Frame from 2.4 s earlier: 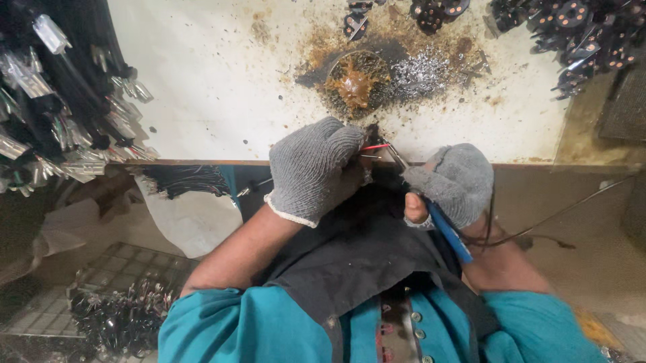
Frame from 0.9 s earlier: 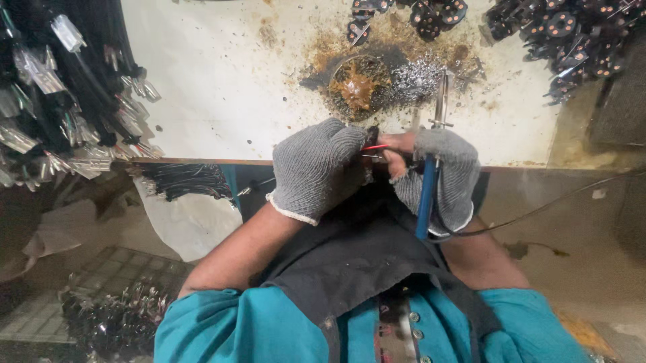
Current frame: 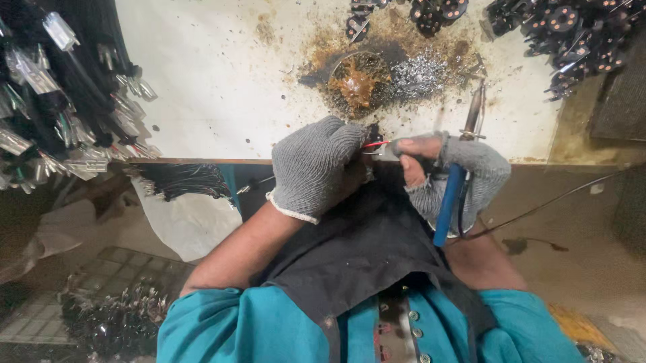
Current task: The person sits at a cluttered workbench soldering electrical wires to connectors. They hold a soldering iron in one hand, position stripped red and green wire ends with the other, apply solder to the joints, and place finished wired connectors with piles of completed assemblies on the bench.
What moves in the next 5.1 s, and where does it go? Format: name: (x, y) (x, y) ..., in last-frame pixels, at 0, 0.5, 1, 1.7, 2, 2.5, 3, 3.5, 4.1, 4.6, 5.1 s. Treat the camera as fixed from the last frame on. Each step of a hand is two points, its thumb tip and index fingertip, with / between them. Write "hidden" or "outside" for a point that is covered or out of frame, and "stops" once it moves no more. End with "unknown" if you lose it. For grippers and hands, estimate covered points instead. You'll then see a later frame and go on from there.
blue-handled soldering iron: (459, 166) (436, 203) (431, 202) (476, 166) (448, 178) (449, 179) (448, 182) (458, 180) (446, 185) (449, 152) (449, 146)
cable with red and green wires and round black connector: (364, 146) (363, 146) (364, 146) (358, 164) (370, 167) (366, 174) (364, 175) (367, 178) (365, 177) (291, 93) (291, 82)
left hand: (363, 158)/(358, 146) (363, 158)/(355, 145) (363, 153)/(358, 140) (354, 178)/(359, 154) (371, 176)/(366, 165) (369, 180)/(362, 174) (381, 186)/(371, 179) (380, 189)/(374, 182) (376, 188)/(367, 186) (317, 95)/(300, 97) (319, 86)/(304, 84)
right hand: (406, 162)/(410, 155) (409, 192)/(407, 177) (406, 190)/(402, 177) (441, 160)/(437, 145) (388, 192)/(402, 174) (383, 176)/(396, 171) (392, 199)/(393, 166) (390, 182)/(404, 173) (385, 184)/(394, 175) (403, 134)/(413, 131) (401, 134)/(406, 129)

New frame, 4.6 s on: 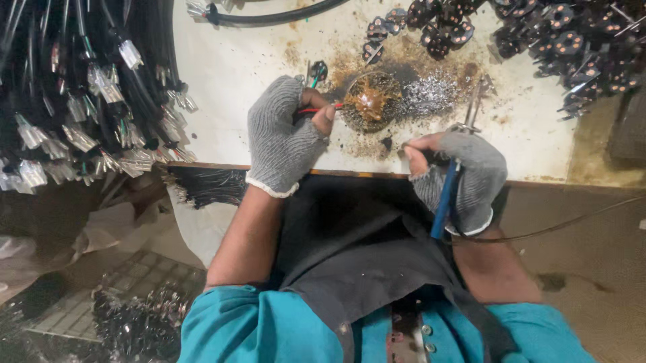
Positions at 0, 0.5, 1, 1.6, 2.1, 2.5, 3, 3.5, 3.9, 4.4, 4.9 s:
blue-handled soldering iron: (455, 163) (455, 158) (453, 165) (458, 198) (431, 180) (424, 181) (430, 195) (427, 216) (421, 215) (421, 216) (429, 214)
cable with red and green wires and round black connector: (310, 106) (310, 96) (310, 99) (381, 202) (373, 166) (377, 158) (376, 158) stops
left hand: (332, 108)/(317, 109) (334, 100)/(322, 99) (333, 101)/(319, 104) (383, 219)/(377, 215) (368, 172)/(360, 165) (370, 172)/(365, 163) (372, 166)/(366, 159) (372, 164)/(366, 156) (372, 167)/(366, 158) (369, 176)/(366, 162) (372, 164)/(366, 160)
right hand: (411, 145)/(421, 143) (410, 146)/(415, 141) (408, 149)/(416, 146) (394, 195)/(408, 173) (385, 169)/(399, 157) (390, 172)/(397, 161) (393, 205)/(408, 165) (409, 206)/(410, 199) (415, 190)/(417, 208) (405, 203)/(406, 205) (407, 203)/(408, 193)

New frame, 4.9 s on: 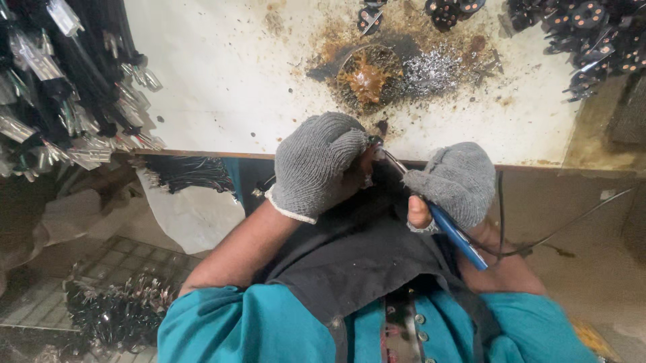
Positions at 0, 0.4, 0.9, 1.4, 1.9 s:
blue-handled soldering iron: (429, 205) (420, 204) (420, 204) (439, 211) (453, 212)
right hand: (405, 193)/(407, 183) (404, 194)/(400, 182) (403, 194)/(397, 184) (412, 194)/(412, 181) (426, 195)/(421, 181)

